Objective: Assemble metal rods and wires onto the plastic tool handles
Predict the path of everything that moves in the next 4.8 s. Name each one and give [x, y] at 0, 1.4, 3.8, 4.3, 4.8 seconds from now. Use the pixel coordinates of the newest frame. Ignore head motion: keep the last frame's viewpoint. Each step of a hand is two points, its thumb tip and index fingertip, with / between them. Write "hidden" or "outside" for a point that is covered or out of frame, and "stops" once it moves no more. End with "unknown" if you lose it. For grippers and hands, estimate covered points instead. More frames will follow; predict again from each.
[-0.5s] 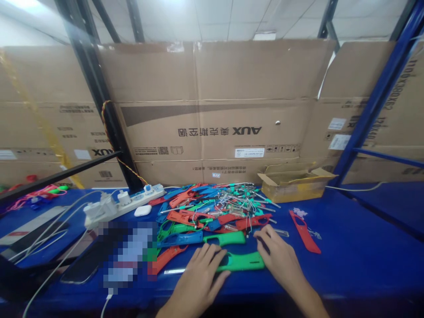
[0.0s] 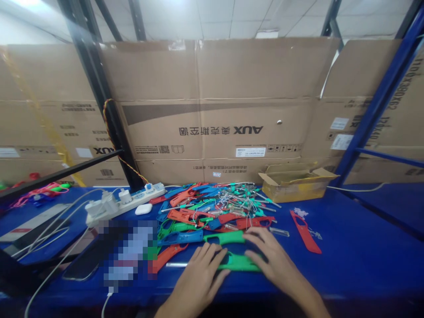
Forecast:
green lighter with metal rod: [233, 262] [255, 230] hidden [284, 183] [289, 181]
left hand: [227, 271]/[230, 251] [226, 270]/[227, 244] [227, 274]/[231, 257] stops
right hand: [248, 251]/[241, 239] [256, 237]/[249, 227] unknown

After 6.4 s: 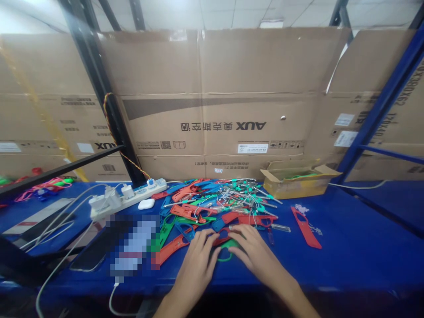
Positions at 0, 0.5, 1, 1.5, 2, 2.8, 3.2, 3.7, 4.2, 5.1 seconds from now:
green plastic handle shell: [227, 250] [227, 249] [229, 238] [226, 233] [224, 233] [226, 234] [226, 238] [229, 237] [222, 235] [220, 234]
red plastic handle shell: [223, 236] [222, 232] [223, 227] [222, 224] [221, 225] [221, 227] [220, 230] [223, 235] [229, 234] [229, 233]
left hand: [218, 247]/[221, 237] [222, 252]/[227, 241] [226, 259]/[232, 248] [223, 254]/[223, 237] [223, 255]/[224, 239] [223, 253]/[219, 232] [221, 250]/[219, 235] [221, 257]/[226, 241] [203, 229]/[205, 221] [180, 206]/[186, 205]
right hand: [230, 249]/[226, 238] [227, 255]/[223, 236] [233, 240]/[231, 228] [231, 241]/[231, 224] [224, 244]/[224, 222] [230, 242]/[228, 225] [230, 243]/[225, 231] [234, 240]/[227, 228] [238, 237]/[230, 234] [235, 240]/[229, 235]

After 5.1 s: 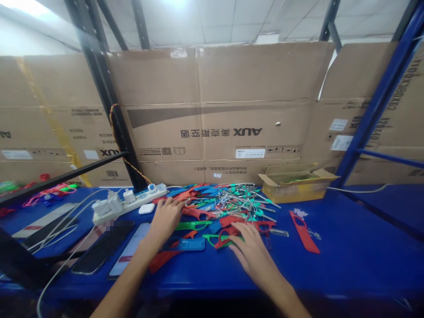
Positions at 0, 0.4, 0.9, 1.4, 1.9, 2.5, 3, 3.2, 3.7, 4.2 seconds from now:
red plastic handle shell: [190, 212] [192, 216] [225, 262] [216, 260] [228, 252] [229, 251] [230, 254] stops
metal rod with green collar and wires: hidden hidden hidden hidden hidden [254, 203] [261, 188] [273, 180] [282, 178] [274, 181]
green plastic handle shell: [219, 238] [219, 238] [224, 239] [229, 240] [235, 241] stops
blue plastic handle shell: [189, 245] [189, 245] [184, 251] [195, 241] [199, 227] stops
red plastic handle shell: [163, 259] [163, 259] [172, 254] [167, 254] [178, 234] stops
left hand: [180, 210]/[185, 209] [191, 220]/[197, 215] [219, 266]/[229, 266] [201, 291]/[201, 268] [215, 266]/[210, 244] [227, 275]/[227, 258] [227, 276]/[228, 257] [227, 276]/[228, 257] [226, 275]/[228, 257] [225, 272]/[228, 258]
right hand: [233, 244]/[228, 239] [233, 243]/[227, 228] [231, 261]/[222, 253] [225, 269]/[225, 257] [244, 226]/[241, 220] [249, 199]/[251, 198] [256, 187]/[261, 193] [267, 180]/[269, 183] [281, 175]/[280, 182] [267, 181]/[272, 184]

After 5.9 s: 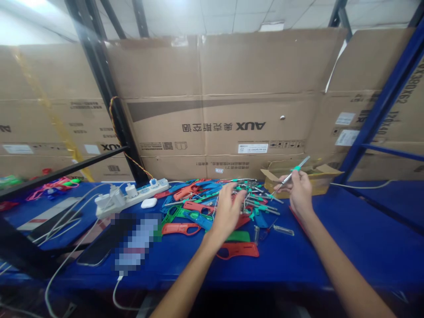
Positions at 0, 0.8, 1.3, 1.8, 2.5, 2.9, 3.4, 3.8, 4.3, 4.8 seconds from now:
metal rod with green collar and wires: [295, 170] [225, 231] [214, 244] [211, 241] [208, 237] [211, 238] [209, 242] [209, 244] [203, 246] [202, 246]
right hand: [294, 169]/[292, 173] [236, 239]/[231, 232] [229, 247]/[227, 243] [233, 260]/[230, 249] [241, 251]/[240, 232] [245, 244]/[242, 243] [244, 246]/[243, 248] [242, 249]/[240, 251] [239, 252]/[234, 252] [239, 249]/[236, 253]

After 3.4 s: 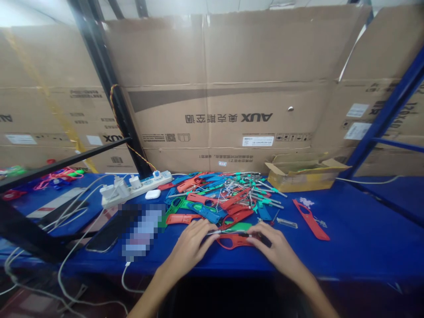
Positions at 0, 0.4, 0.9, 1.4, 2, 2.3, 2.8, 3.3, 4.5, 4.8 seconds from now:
metal rod with green collar and wires: [213, 232] [213, 234] [207, 236] stops
left hand: [217, 235]/[218, 233] [215, 235]/[217, 235] [214, 236]/[216, 238] stops
right hand: [248, 236]/[247, 238] [246, 239]/[243, 241] [242, 242]/[238, 242] [242, 239]/[240, 243] [241, 242]/[238, 245] [241, 240]/[238, 243] [240, 241]/[237, 243] [243, 243]/[236, 243] [243, 239]/[234, 241] [245, 236]/[236, 241]

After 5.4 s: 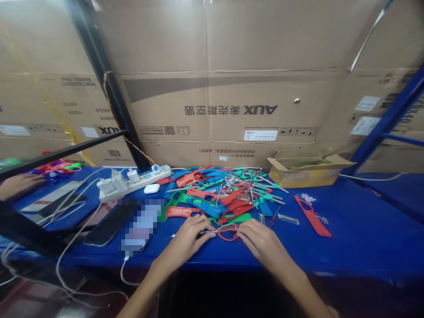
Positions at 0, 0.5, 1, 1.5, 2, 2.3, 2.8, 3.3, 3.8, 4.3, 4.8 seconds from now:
metal rod with green collar and wires: [205, 231] [205, 232] [206, 232] [206, 233] [206, 234] [208, 234] [183, 235] [182, 237] stops
left hand: [217, 234]/[215, 235] [216, 234]/[215, 235] [216, 236]/[216, 235] [216, 236]/[216, 236] [216, 236]/[216, 236] [217, 237]/[216, 236] [226, 241]/[231, 233] [225, 241]/[229, 239] stops
right hand: [240, 233]/[235, 234] [245, 232]/[234, 233] [241, 240]/[235, 236] [246, 239]/[238, 235] [242, 240]/[236, 234] stops

